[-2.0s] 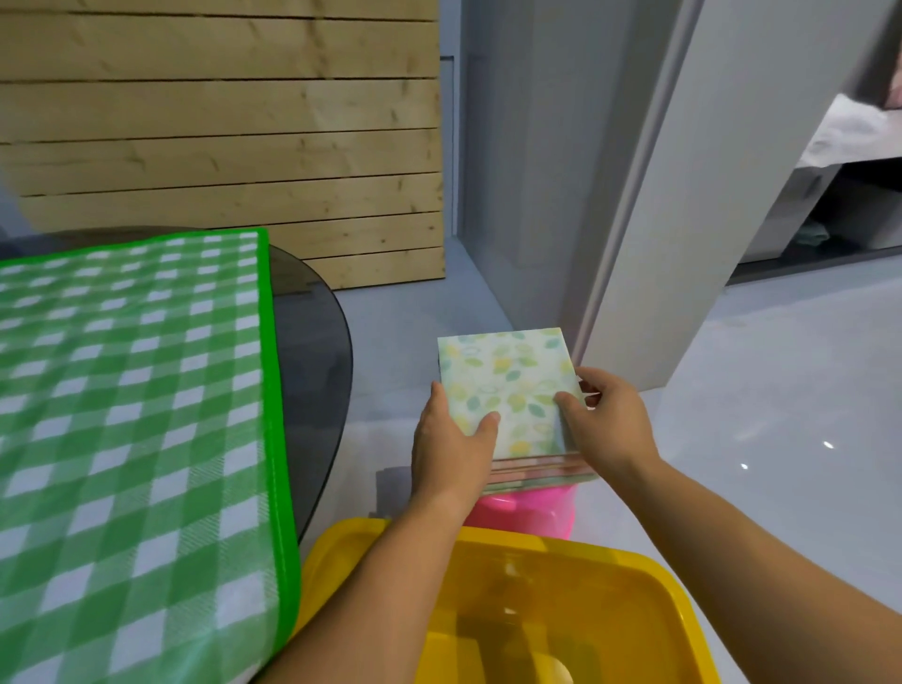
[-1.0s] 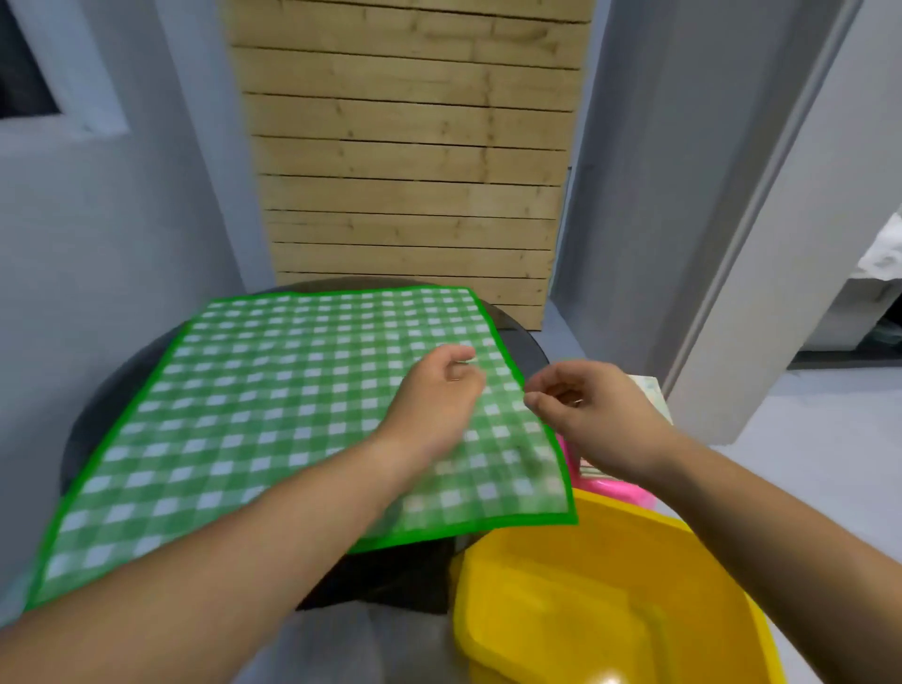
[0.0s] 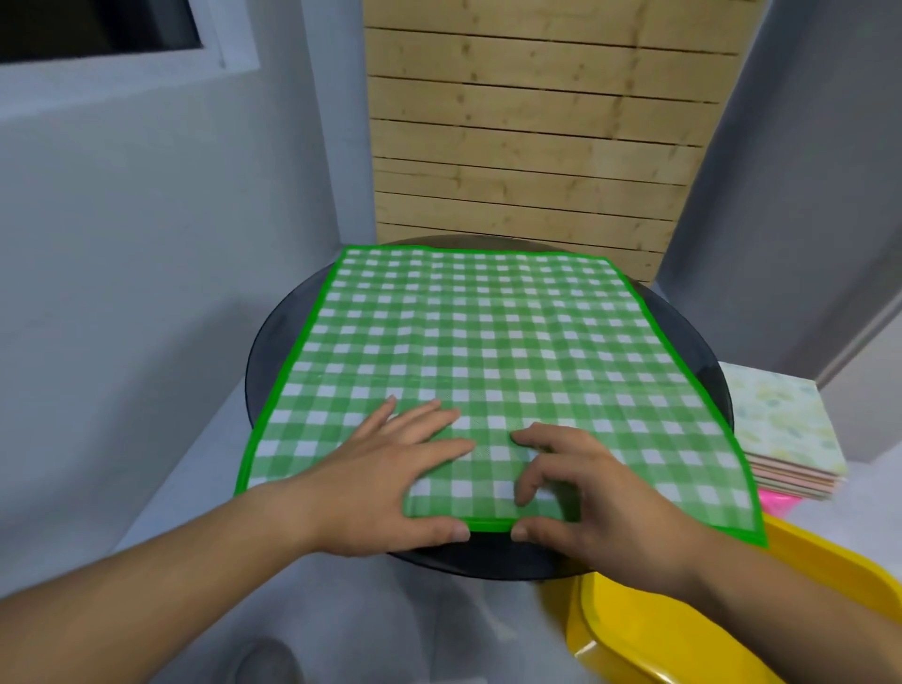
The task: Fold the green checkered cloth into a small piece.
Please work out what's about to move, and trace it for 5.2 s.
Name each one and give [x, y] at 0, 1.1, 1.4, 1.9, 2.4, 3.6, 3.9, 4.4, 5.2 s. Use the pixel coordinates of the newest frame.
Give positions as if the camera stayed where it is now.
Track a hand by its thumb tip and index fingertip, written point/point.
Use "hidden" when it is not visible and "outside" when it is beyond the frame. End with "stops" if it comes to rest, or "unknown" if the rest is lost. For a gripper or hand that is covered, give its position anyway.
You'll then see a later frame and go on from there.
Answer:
green checkered cloth: [486, 367] [490, 378] [491, 346] [503, 340] [484, 333] [479, 313] stops
left hand: [469, 529]/[481, 432] [465, 554]/[478, 458] [461, 428]/[459, 423] [463, 294]/[450, 305] [451, 300]/[451, 306] [476, 315]/[475, 288] [463, 365]/[458, 334] [342, 359]/[354, 326] [471, 347]/[466, 311]
right hand: [509, 542]/[519, 509] [520, 547]/[543, 542] [524, 444]/[551, 439] [541, 295]/[553, 303] [515, 305]/[531, 312] [481, 375]/[508, 330] [481, 376]/[508, 333] [481, 378]/[507, 333] [524, 369]/[540, 329]

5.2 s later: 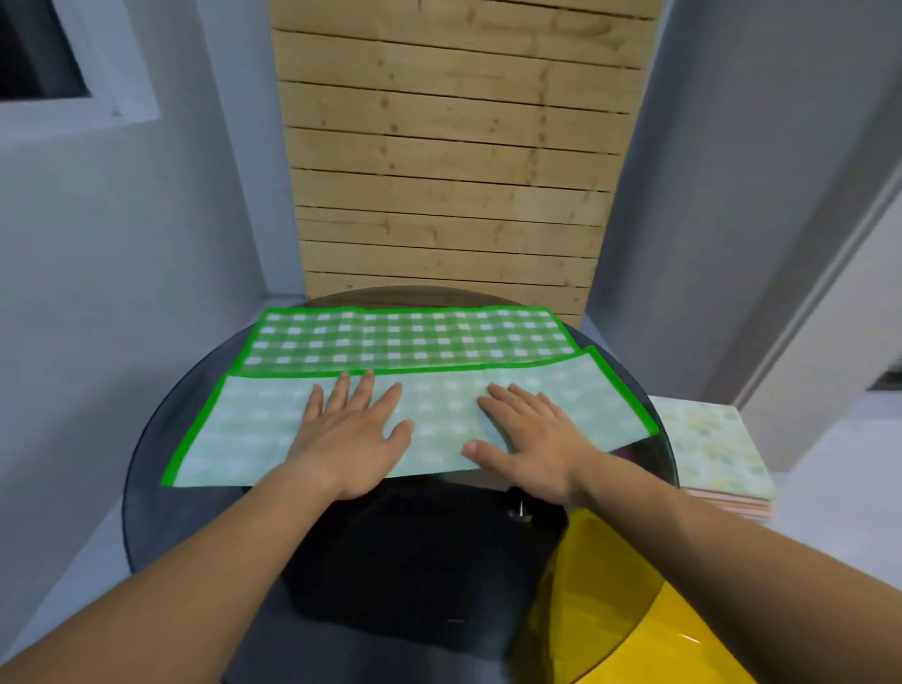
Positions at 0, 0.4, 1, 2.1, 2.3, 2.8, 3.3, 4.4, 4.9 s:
green checkered cloth: [411, 388] [411, 388] [411, 388] [427, 385] [430, 408] [423, 426] [426, 430] [414, 438] [414, 438]
left hand: [407, 419]/[399, 377] [418, 406]/[404, 374] [421, 391]/[394, 347] [411, 373]/[394, 370] [428, 430]/[419, 411] [414, 476]/[416, 417] [416, 483]/[419, 424] [417, 430]/[435, 382] [403, 409]/[375, 371]
right hand: [466, 440]/[479, 390] [536, 396]/[547, 386] [433, 310]/[450, 300] [463, 321]/[478, 327] [466, 379]/[473, 382] [456, 470]/[461, 475] [461, 482]/[467, 486] [447, 422]/[451, 378] [452, 418]/[452, 377]

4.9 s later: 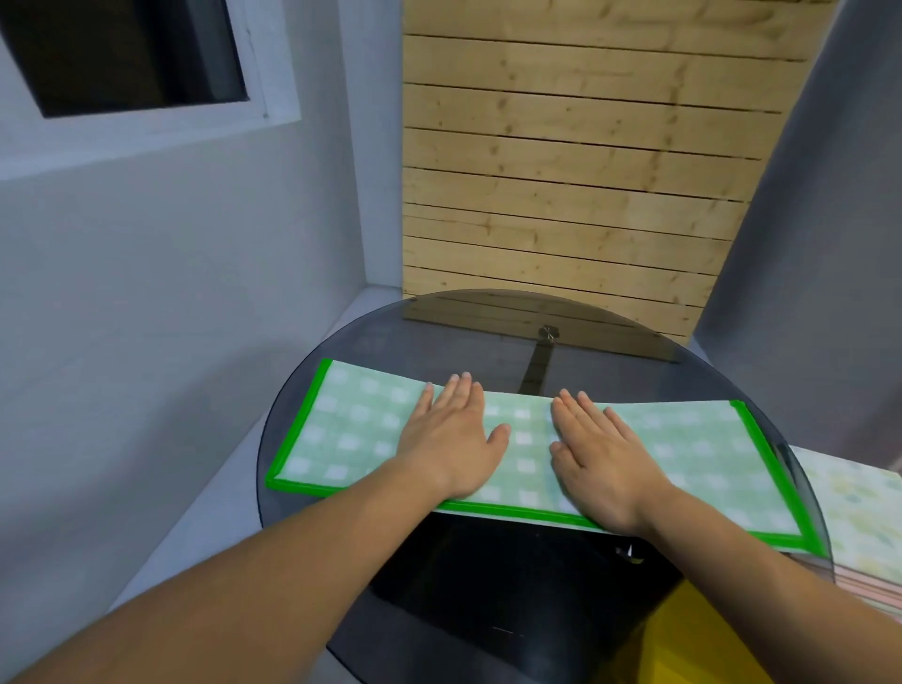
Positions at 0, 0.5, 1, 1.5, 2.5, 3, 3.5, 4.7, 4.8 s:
green checkered cloth: [533, 454] [533, 454] [533, 454] [533, 454] [534, 453] [548, 471] [542, 478] [552, 502] [554, 496]
left hand: [503, 418]/[475, 374] [399, 396]/[358, 362] [524, 428]/[521, 384] [533, 434]/[522, 387] [502, 469]/[488, 421] [520, 563]/[533, 482] [541, 591]/[532, 486] [544, 598]/[536, 505] [530, 534]/[522, 500]
right hand: [553, 435]/[554, 391] [552, 435]/[553, 392] [548, 433]/[551, 389] [659, 432]/[683, 401] [554, 497]/[539, 486] [593, 498]/[576, 485] outside/[605, 657] outside outside

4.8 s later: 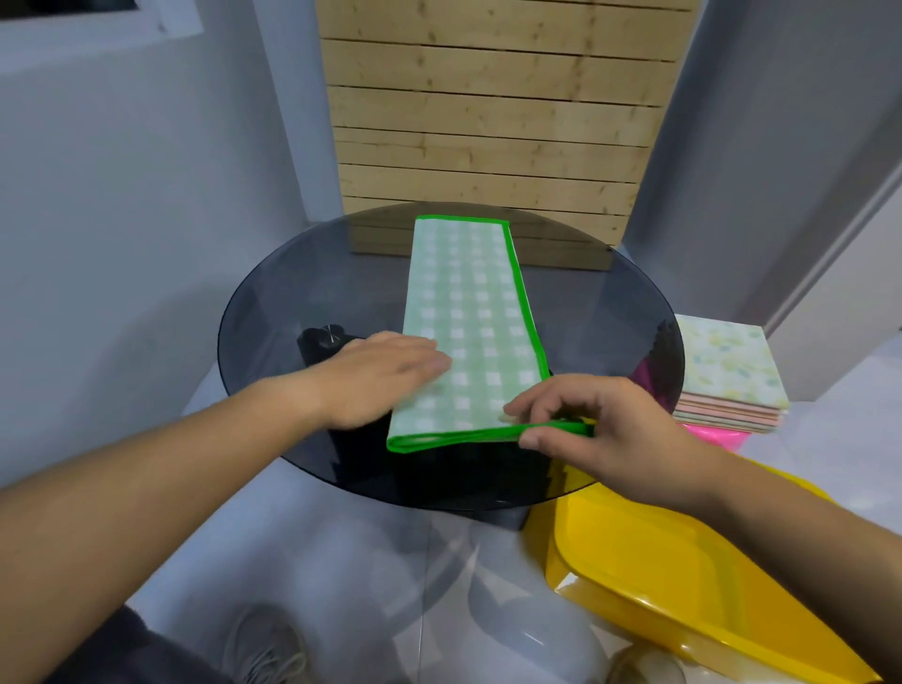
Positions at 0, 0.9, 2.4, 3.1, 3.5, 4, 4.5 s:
green checkered cloth: [468, 331] [455, 285] [469, 305] [469, 305] [469, 305] [466, 306] [468, 296]
left hand: [453, 364]/[452, 354] [415, 317]/[409, 342] [460, 367]/[428, 316] [432, 373]/[428, 324] [449, 393]/[438, 335] [448, 420]/[439, 327] [438, 351]/[440, 318]
right hand: [519, 439]/[530, 437] [510, 295]/[520, 288] [476, 357]/[520, 362] [536, 356]/[542, 327] [494, 396]/[497, 363] [503, 373]/[506, 377] [501, 261]/[512, 284]

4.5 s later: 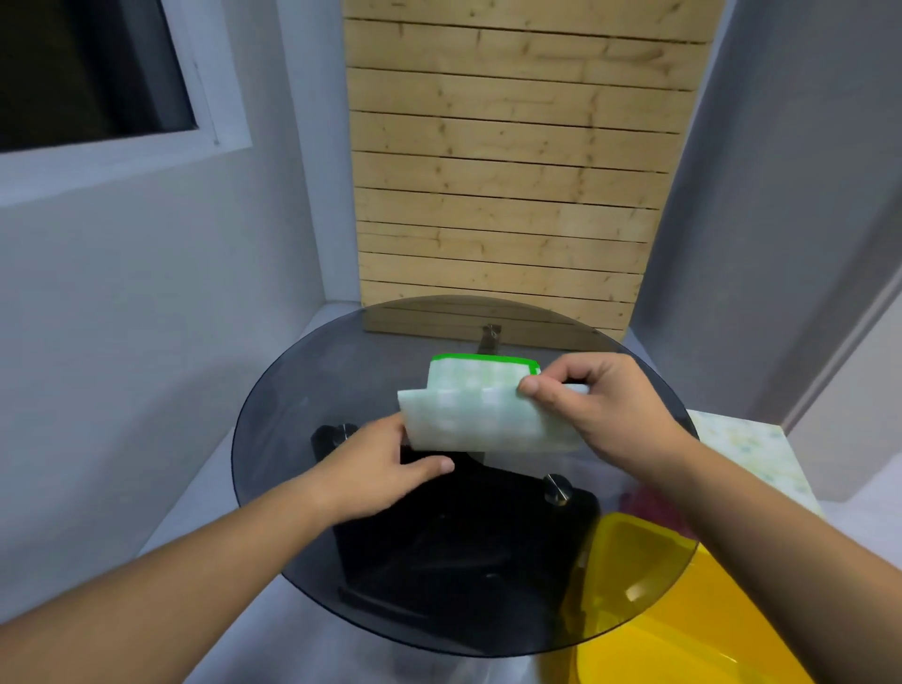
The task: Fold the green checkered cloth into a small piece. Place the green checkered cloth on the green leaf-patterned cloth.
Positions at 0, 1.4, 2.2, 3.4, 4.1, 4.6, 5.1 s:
green checkered cloth: [486, 409] [506, 413] [509, 418] [507, 421] [621, 446] outside [780, 447]
left hand: [455, 463]/[457, 426] [480, 434]/[469, 404] [500, 445]/[475, 399] [459, 417]/[440, 400] [549, 440]/[543, 428] [827, 514]/[802, 473] [738, 442]/[740, 429]
right hand: [520, 383]/[531, 404] [537, 446]/[554, 419] [514, 446]/[557, 429] [563, 414]/[577, 410] [700, 438]/[696, 396] outside [838, 458]/[831, 452]

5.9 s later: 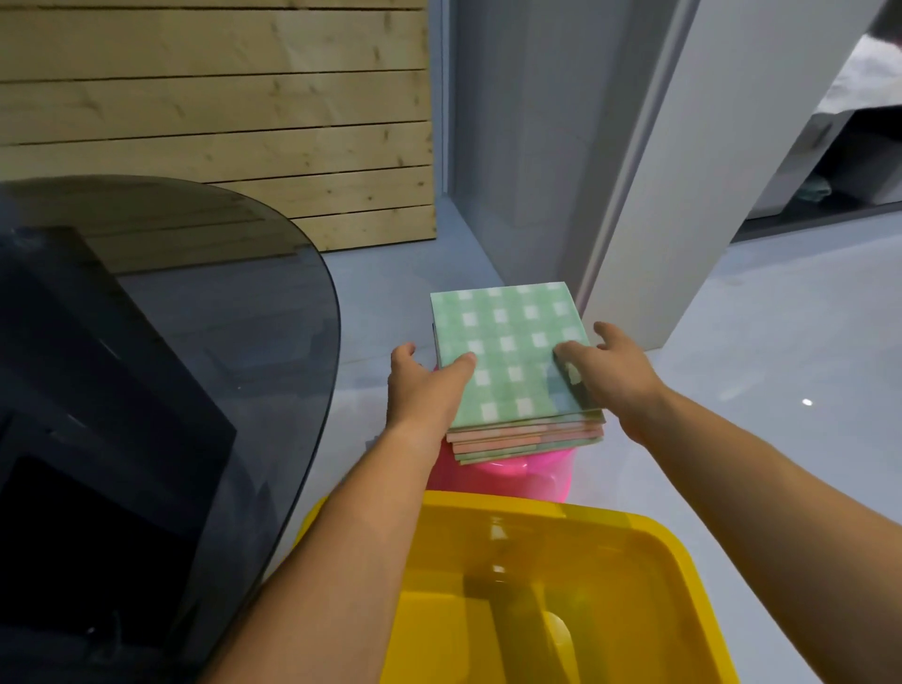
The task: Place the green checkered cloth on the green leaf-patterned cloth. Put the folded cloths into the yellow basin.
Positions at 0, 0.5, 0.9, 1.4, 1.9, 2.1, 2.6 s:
green checkered cloth: [513, 353] [515, 354] [527, 376] [541, 476] outside outside outside
stack of folded pink and green cloths: [527, 439] [528, 439] [541, 463] [538, 630] hidden hidden hidden
left hand: [469, 354]/[413, 342] [487, 339]/[466, 360] [492, 365]/[469, 372] [482, 452]/[496, 448] [443, 681]/[446, 657] outside/[441, 670] outside/[450, 680]
right hand: [559, 345]/[587, 329] [554, 325]/[542, 365] [565, 357]/[566, 374] [616, 441]/[586, 453] outside/[519, 646] outside/[517, 656] outside/[483, 671]

